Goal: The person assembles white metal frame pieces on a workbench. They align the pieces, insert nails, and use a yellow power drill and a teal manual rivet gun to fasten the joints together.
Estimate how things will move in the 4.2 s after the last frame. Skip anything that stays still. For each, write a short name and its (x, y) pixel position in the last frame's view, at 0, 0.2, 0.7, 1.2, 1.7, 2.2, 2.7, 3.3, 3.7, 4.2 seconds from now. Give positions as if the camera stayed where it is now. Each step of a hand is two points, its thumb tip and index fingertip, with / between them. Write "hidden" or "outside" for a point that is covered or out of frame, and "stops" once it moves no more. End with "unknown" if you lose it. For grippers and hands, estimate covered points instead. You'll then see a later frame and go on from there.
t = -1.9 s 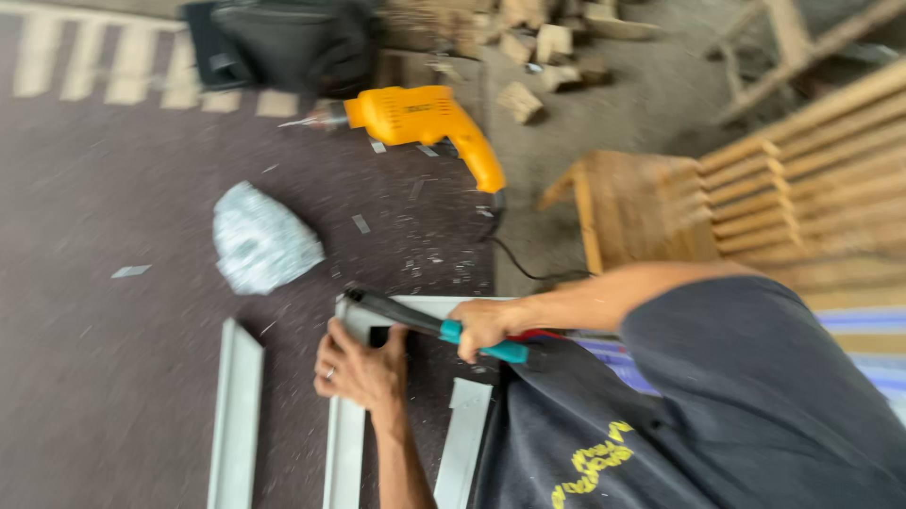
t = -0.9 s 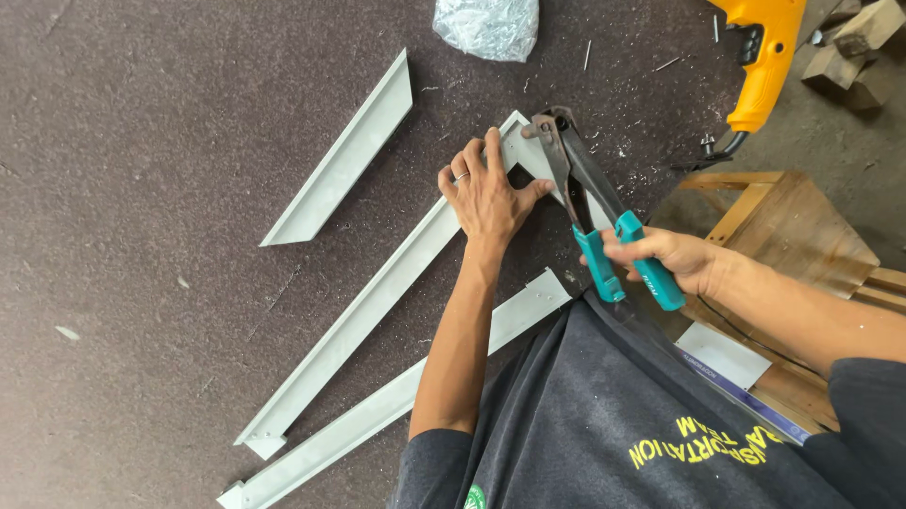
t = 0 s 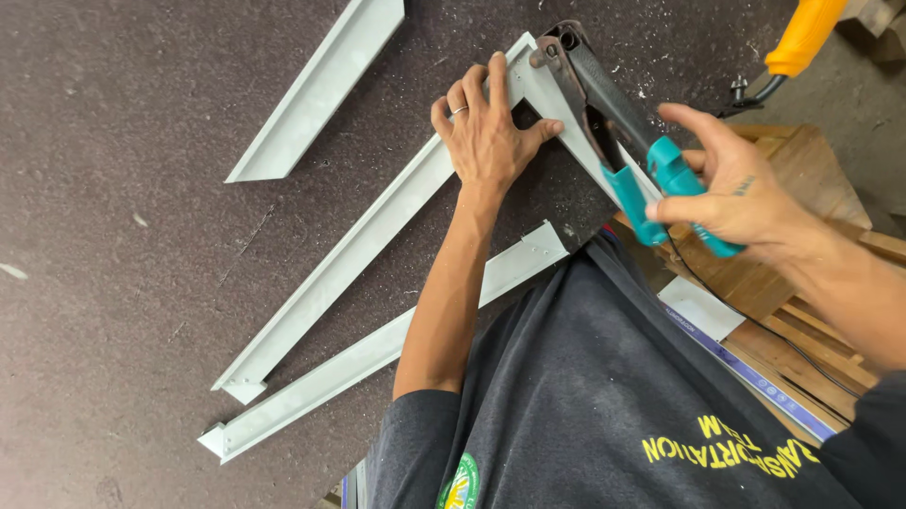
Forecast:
teal-handled rivet gun: (612, 127) (604, 142) (595, 145) (608, 131) (601, 145) (617, 131) outside outside stops
yellow power drill: (807, 31) (807, 31) (807, 31) (807, 31) (807, 31) (807, 31) (807, 31) outside outside outside
L-shaped white metal frame: (403, 201) (402, 205) (404, 205) (403, 203) (409, 206) (409, 196) (414, 203) (430, 184) (423, 197) (437, 168)
left hand: (561, 133)/(497, 61) (562, 134)/(498, 60) (564, 138)/(502, 63) (565, 135)/(503, 62) (565, 136)/(501, 63) (563, 134)/(503, 61) (568, 137)/(503, 63) (559, 108)/(521, 44) (547, 96)/(545, 40) (547, 82)/(517, 32)
right hand: (649, 213)/(652, 125) (634, 217)/(610, 194) (601, 219)/(603, 210) (655, 202)/(660, 121) (611, 220)/(616, 216) (638, 234)/(626, 217) (644, 59)/(662, 41) outside outside outside

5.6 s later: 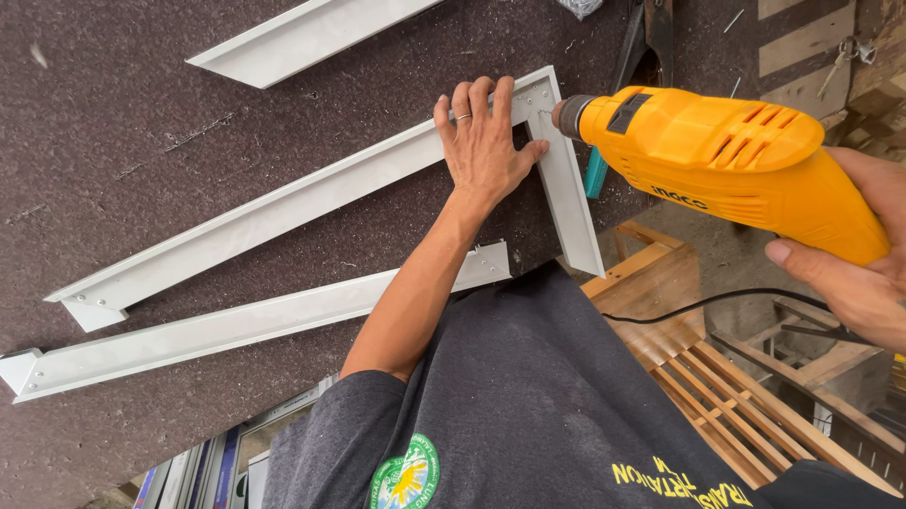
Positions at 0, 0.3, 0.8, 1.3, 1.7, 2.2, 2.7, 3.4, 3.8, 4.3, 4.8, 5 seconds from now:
teal-handled rivet gun: (640, 57) (640, 57) (640, 57) (640, 57) (640, 57) (640, 57) (640, 57) (691, 103) (845, 153) (818, 170) (853, 243) (743, 258)
yellow power drill: (715, 158) (713, 150) (723, 110) (690, 125) (687, 123) (861, 115) (773, 87) (774, 64) stops
L-shaped white metal frame: (354, 177) (356, 177) (351, 175) (352, 175) (355, 165) (352, 164) (323, 159) stops
small metal rivet: hidden hidden hidden hidden hidden hidden hidden outside (605, 31) (599, 144) (654, 104) (717, 93)
left hand: (548, 150)/(509, 80) (550, 150)/(512, 80) (551, 148)/(515, 78) (549, 146)/(512, 76) (551, 141)/(513, 69) (538, 142)/(541, 89) outside outside outside/(603, 6) (596, 121)/(598, 127) (650, 80)/(649, 92) (709, 66)/(711, 72)
right hand: (772, 237)/(769, 173) (779, 224)/(768, 158) (797, 183)/(781, 110) (773, 178)/(784, 86) (766, 181)/(770, 82) (841, 201)/outside (748, 144)/(752, 120) (670, 127)/(707, 51) (763, 231)/(886, 108) (763, 194)/(869, 159) (787, 274)/outside (703, 297)/(799, 217)

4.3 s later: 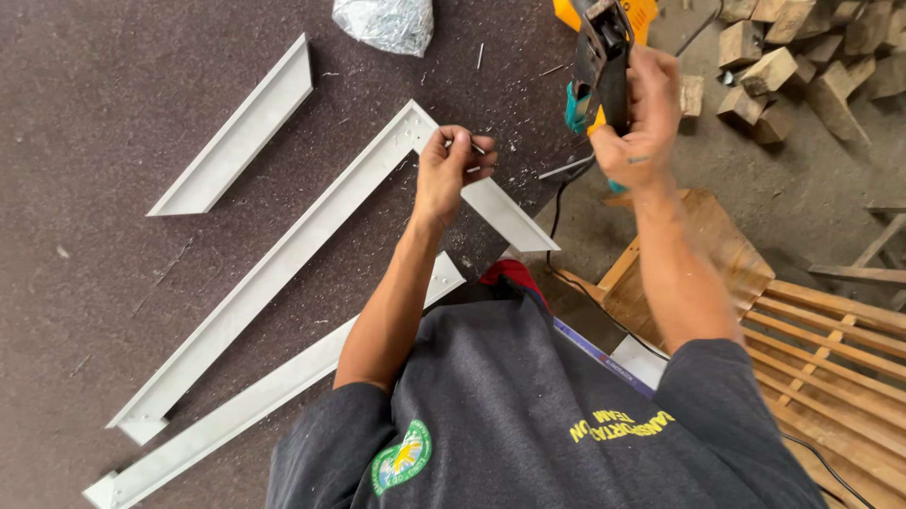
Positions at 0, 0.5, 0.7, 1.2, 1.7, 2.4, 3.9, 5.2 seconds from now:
teal-handled rivet gun: (600, 78) (622, 119) (552, 177) (521, 184) (509, 177) (495, 193) (460, 199) (437, 204)
small metal rivet: (478, 150) (460, 105) (463, 78) (454, 103) (445, 91) (428, 143) hidden hidden
left hand: (462, 136)/(471, 139) (440, 93)/(452, 99) (438, 67)/(451, 67) (424, 86)/(437, 87) (509, 163)/(426, 82) (473, 154)/(444, 136) (426, 162)/(456, 164) (380, 158)/(412, 161)
right hand: (606, 115)/(635, 46) (627, 168)/(671, 58) (575, 224)/(591, 122) (548, 227)/(556, 136) (540, 215)/(534, 125) (520, 257)/(494, 231) (518, 256)/(491, 228) (448, 275)/(453, 259)

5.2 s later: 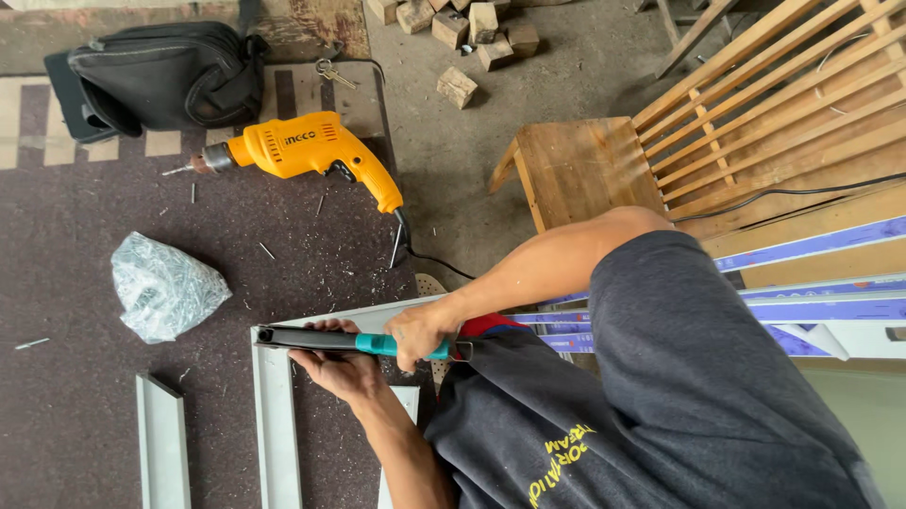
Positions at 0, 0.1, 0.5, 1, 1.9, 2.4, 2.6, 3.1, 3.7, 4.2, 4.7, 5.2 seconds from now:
teal-handled rivet gun: (347, 341) (352, 336) (352, 338) (376, 324) (417, 234) (249, 273) stops
L-shaped white metal frame: (276, 424) (276, 424) (276, 424) (276, 424) (276, 424) (262, 485) (224, 500) outside outside outside (68, 393) (235, 451)
short white mitered metal piece: (164, 450) (164, 450) (164, 450) (164, 450) (164, 450) (164, 450) (164, 450) outside outside outside outside outside
left hand: (286, 349)/(308, 327) (290, 348)/(312, 326) (290, 354)/(313, 327) (317, 323)/(344, 296) (354, 358)/(328, 353) (294, 457)/(248, 462) (260, 471)/(209, 490) (159, 505)/outside outside outside outside outside
right hand: (411, 370)/(406, 353) (413, 365)/(403, 347) (410, 372)/(406, 361) (443, 358)/(429, 345) (476, 270)/(459, 255) (331, 310)/(299, 286) (378, 342)/(344, 321) (375, 351)/(349, 332) (319, 426)/(281, 417) outside (86, 292)/(82, 213) (265, 482)/(267, 477)

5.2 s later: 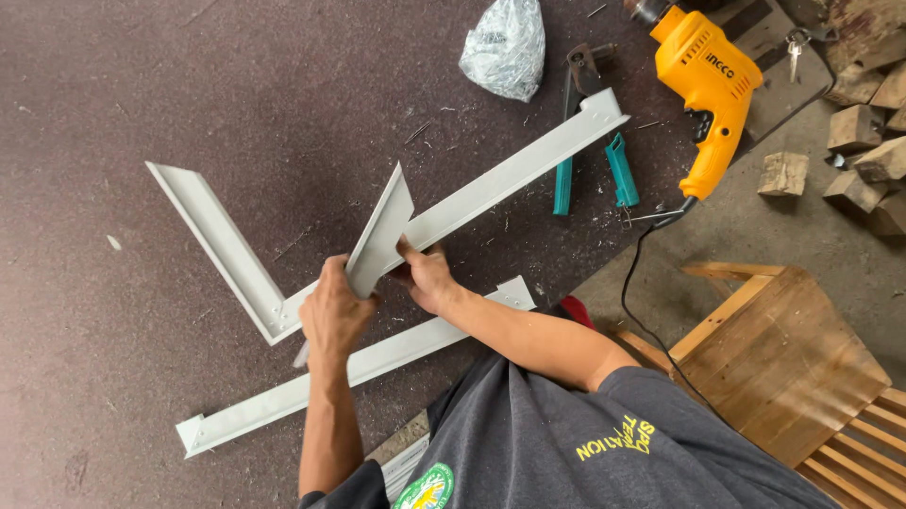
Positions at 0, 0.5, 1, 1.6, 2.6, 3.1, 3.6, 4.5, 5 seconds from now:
L-shaped white metal frame: (453, 212) (400, 207) (400, 207) (463, 215) (543, 194) (467, 226) (309, 210) (295, 225) (305, 234)
short white mitered metal piece: (368, 254) (363, 209) (532, 162) outside (853, 200) (646, 51) (539, 118) (475, 123) (488, 129)
left hand: (370, 291)/(342, 260) (349, 252)/(332, 214) (478, 185)/(493, 149) (498, 203)/(480, 169) (499, 216)/(478, 171) (505, 234)/(494, 186) (496, 243)/(478, 187) (502, 241)/(468, 199) (497, 236)/(485, 177)
right hand: (399, 238)/(395, 234) (498, 223)/(500, 206) (573, 226)/(577, 197) outside (807, 205)/(826, 205) (642, 78)/(659, 78) (543, 58)/(539, 66) (473, 123)/(472, 87) (486, 132)/(490, 95)

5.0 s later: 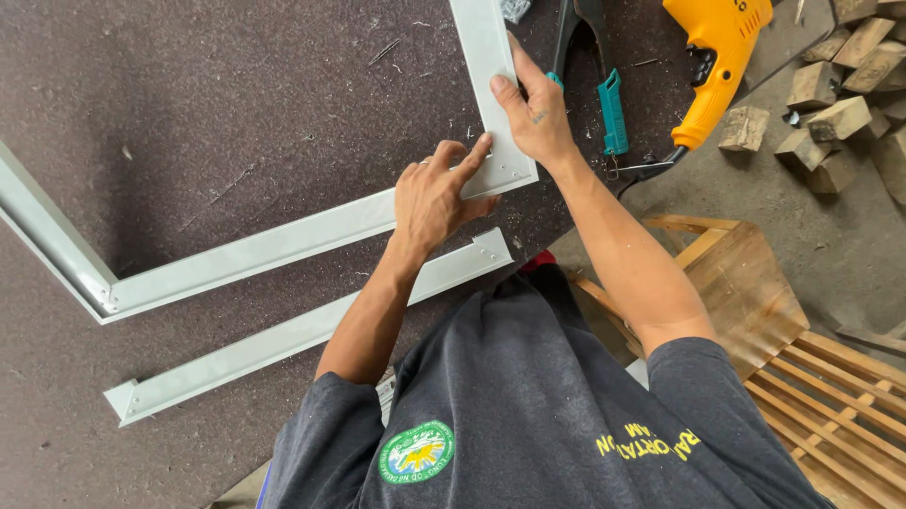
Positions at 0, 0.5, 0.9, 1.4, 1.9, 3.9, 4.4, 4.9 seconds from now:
L-shaped white metal frame: (304, 238) (261, 262) (267, 253) (274, 232) (275, 233) (277, 237) (271, 235) (270, 244)
short white mitered metal piece: (488, 71) (456, 43) (464, 53) (455, 71) (462, 91) hidden hidden (467, 118)
left hand: (495, 203)/(490, 135) (475, 202)/(472, 143) (475, 193)/(472, 145) (472, 191)/(453, 100) (472, 189)/(458, 106) (474, 188)/(461, 123) stops
right hand: (495, 78)/(502, 29) (477, 92)/(488, 50) (483, 94)/(488, 78) (472, 94)/(495, 108) (468, 126)/(491, 91) unknown

